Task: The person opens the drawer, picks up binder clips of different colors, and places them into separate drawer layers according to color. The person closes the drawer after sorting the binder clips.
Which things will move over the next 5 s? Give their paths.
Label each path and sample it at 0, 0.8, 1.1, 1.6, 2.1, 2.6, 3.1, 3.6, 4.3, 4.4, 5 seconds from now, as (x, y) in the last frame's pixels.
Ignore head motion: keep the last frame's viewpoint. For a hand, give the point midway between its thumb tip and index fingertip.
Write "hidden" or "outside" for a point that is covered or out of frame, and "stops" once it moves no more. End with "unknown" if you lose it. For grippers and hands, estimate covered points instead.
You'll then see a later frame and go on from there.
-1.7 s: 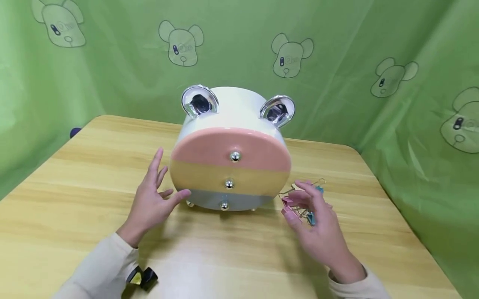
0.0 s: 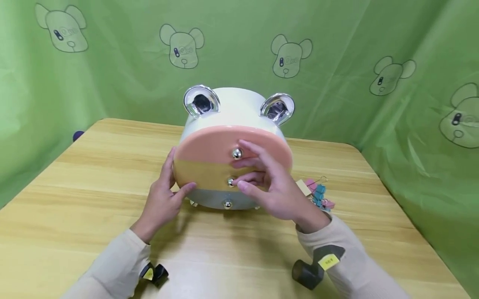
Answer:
pink drawer with silver knob: (234, 148) (234, 148) (234, 150) (234, 152) (233, 157) (233, 165) (234, 172) stops
right hand: (249, 163) (248, 166) (247, 167) (248, 169) (249, 177) (249, 189) (251, 202) (251, 202) (257, 204) (260, 204) (320, 198)

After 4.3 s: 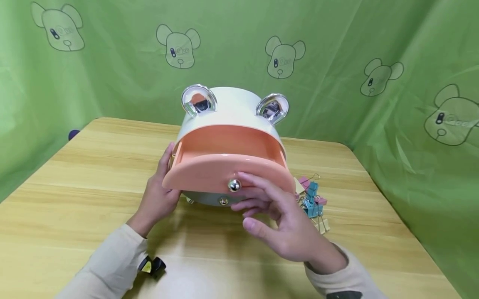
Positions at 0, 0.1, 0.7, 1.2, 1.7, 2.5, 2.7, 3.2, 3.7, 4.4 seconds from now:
right hand: (251, 197) (254, 198) (312, 192) (313, 198) (307, 202) (301, 204) (297, 206) stops

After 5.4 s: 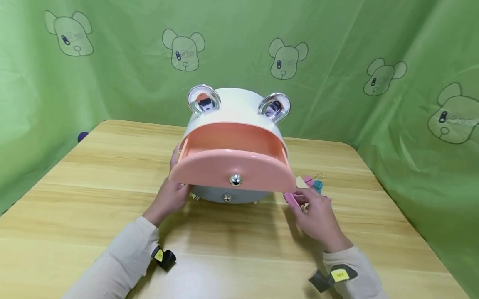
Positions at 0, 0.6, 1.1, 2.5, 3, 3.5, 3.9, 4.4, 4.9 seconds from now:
large pink binder clip: (292, 200) (302, 190) (312, 182) (335, 171) (331, 167) (318, 164) (314, 165) (302, 166) (289, 157)
right hand: (299, 194) (310, 184) (325, 179) (346, 174) (341, 172) (332, 173) (329, 177) (318, 181) (306, 175)

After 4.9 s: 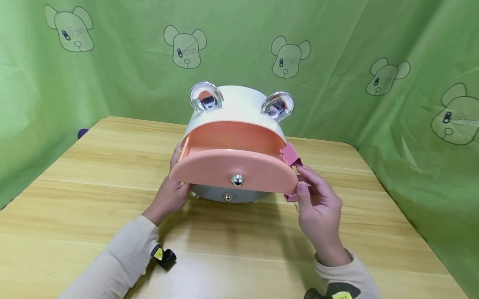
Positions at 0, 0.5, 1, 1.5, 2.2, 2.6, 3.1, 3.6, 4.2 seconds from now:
right hand: (308, 174) (312, 173) (319, 174) (323, 174) (318, 182) (314, 190) (310, 199) stops

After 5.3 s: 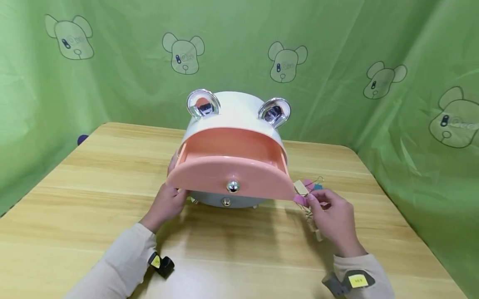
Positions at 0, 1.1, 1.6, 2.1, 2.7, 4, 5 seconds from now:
large pink binder clip: (301, 200) (307, 193) (306, 192) (307, 191) (308, 191) (311, 184) (312, 179)
right hand: (319, 195) (333, 188) (333, 188) (335, 187) (336, 188) (341, 183) (345, 180)

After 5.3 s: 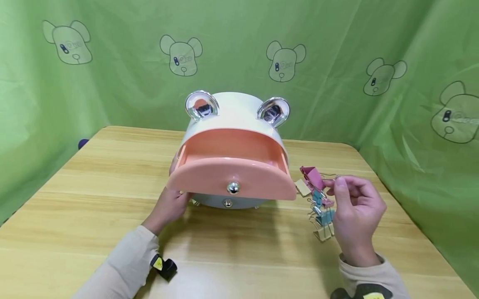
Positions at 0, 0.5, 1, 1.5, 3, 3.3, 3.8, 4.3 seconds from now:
large pink binder clip: (312, 177) (309, 175) (303, 173) (297, 170) (273, 152) (273, 152) (244, 156) (244, 156)
right hand: (346, 177) (343, 174) (337, 171) (332, 169) (305, 149) (301, 152) (299, 156) (314, 159)

